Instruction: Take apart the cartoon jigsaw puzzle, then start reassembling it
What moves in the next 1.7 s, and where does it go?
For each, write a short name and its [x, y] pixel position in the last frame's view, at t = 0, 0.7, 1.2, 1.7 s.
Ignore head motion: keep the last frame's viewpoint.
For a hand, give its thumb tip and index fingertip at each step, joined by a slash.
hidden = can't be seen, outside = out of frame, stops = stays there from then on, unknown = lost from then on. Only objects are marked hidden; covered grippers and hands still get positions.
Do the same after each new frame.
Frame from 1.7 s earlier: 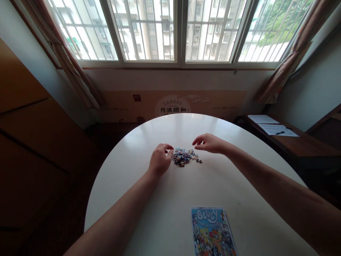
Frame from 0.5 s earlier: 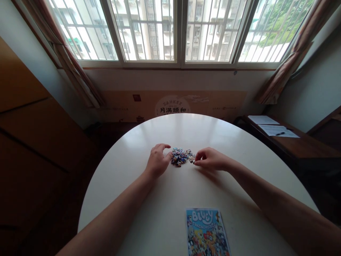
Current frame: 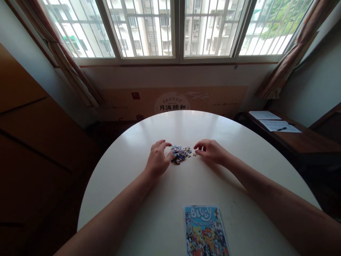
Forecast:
pile of jigsaw pieces: [180, 154] [179, 154] [174, 157] [144, 154]
left hand: [171, 152]/[171, 147] [178, 154]/[171, 141] [107, 131]/[113, 127] [83, 145]/[98, 140]
right hand: [197, 152]/[194, 151] [190, 152]/[187, 142] [171, 171]/[164, 149] [137, 163]/[135, 147]

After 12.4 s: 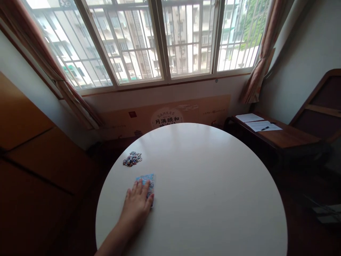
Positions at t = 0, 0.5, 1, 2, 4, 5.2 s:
pile of jigsaw pieces: [132, 159] [132, 159] [132, 159] [137, 159] [185, 178] [185, 179]
Bluey cartoon picture board: [143, 192] [192, 222] [196, 220] [192, 213] hidden [197, 233]
left hand: [150, 195]/[148, 183] [197, 220]/[190, 197] [208, 239]/[201, 199] [140, 155]/[142, 153] unknown

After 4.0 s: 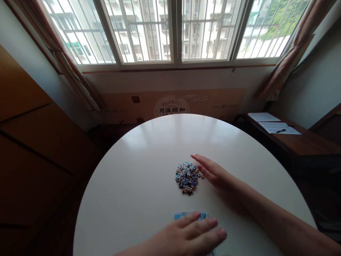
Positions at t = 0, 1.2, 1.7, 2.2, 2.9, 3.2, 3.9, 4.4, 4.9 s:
pile of jigsaw pieces: [188, 177] [188, 178] [188, 186] [190, 184] [189, 186] [191, 184] stops
right hand: [198, 166]/[191, 156] [182, 182]/[174, 169] [186, 192]/[175, 179] [195, 171]/[186, 159] [189, 185]/[178, 172] [206, 152]/[197, 147] [204, 150]/[199, 148] [203, 152]/[198, 148] [205, 155]/[200, 154]

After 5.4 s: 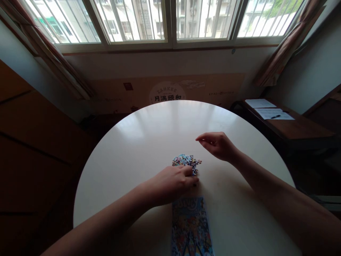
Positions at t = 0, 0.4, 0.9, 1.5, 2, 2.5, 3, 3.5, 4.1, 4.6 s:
light blue jigsaw piece: hidden hidden hidden hidden [181, 156] [180, 148] [179, 150] [179, 148] [164, 134] [162, 135]
left hand: [188, 185]/[196, 184] [190, 184]/[191, 187] [195, 172]/[196, 174] [158, 140]/[159, 141] [162, 140]/[160, 139] [169, 161]/[174, 163] [156, 142]/[157, 139] [162, 146]/[160, 138] [164, 146]/[159, 136] [165, 145]/[158, 136]
right hand: [201, 142]/[197, 142] [199, 143]/[194, 142] [198, 140]/[195, 139] [195, 147]/[191, 146] [188, 159]/[182, 157] [187, 154]/[181, 147] [189, 154]/[182, 150] [187, 154]/[181, 149] [169, 137]/[166, 135] [167, 140]/[163, 134]

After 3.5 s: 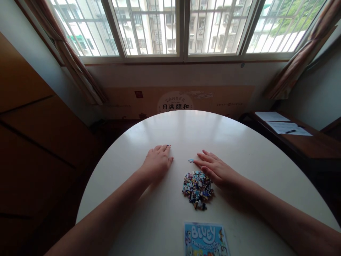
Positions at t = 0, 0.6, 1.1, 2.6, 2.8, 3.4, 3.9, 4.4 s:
light blue jigsaw piece: [191, 161] [175, 144] stops
pinkish purple jigsaw piece: hidden hidden hidden hidden hidden [168, 152] [159, 145] [161, 146]
left hand: [172, 157]/[171, 148] [174, 157]/[169, 146] [175, 156]/[168, 145] [187, 175]/[193, 175] [188, 177]/[192, 176] [169, 152]/[171, 152] [155, 145]/[157, 141] [154, 151]/[162, 146]
right hand: [201, 169]/[193, 162] [180, 148]/[176, 145] [178, 151]/[174, 144] [187, 148]/[182, 143] [188, 148]/[182, 144] [187, 148]/[182, 145] [187, 149]/[181, 146] [185, 150]/[180, 147]

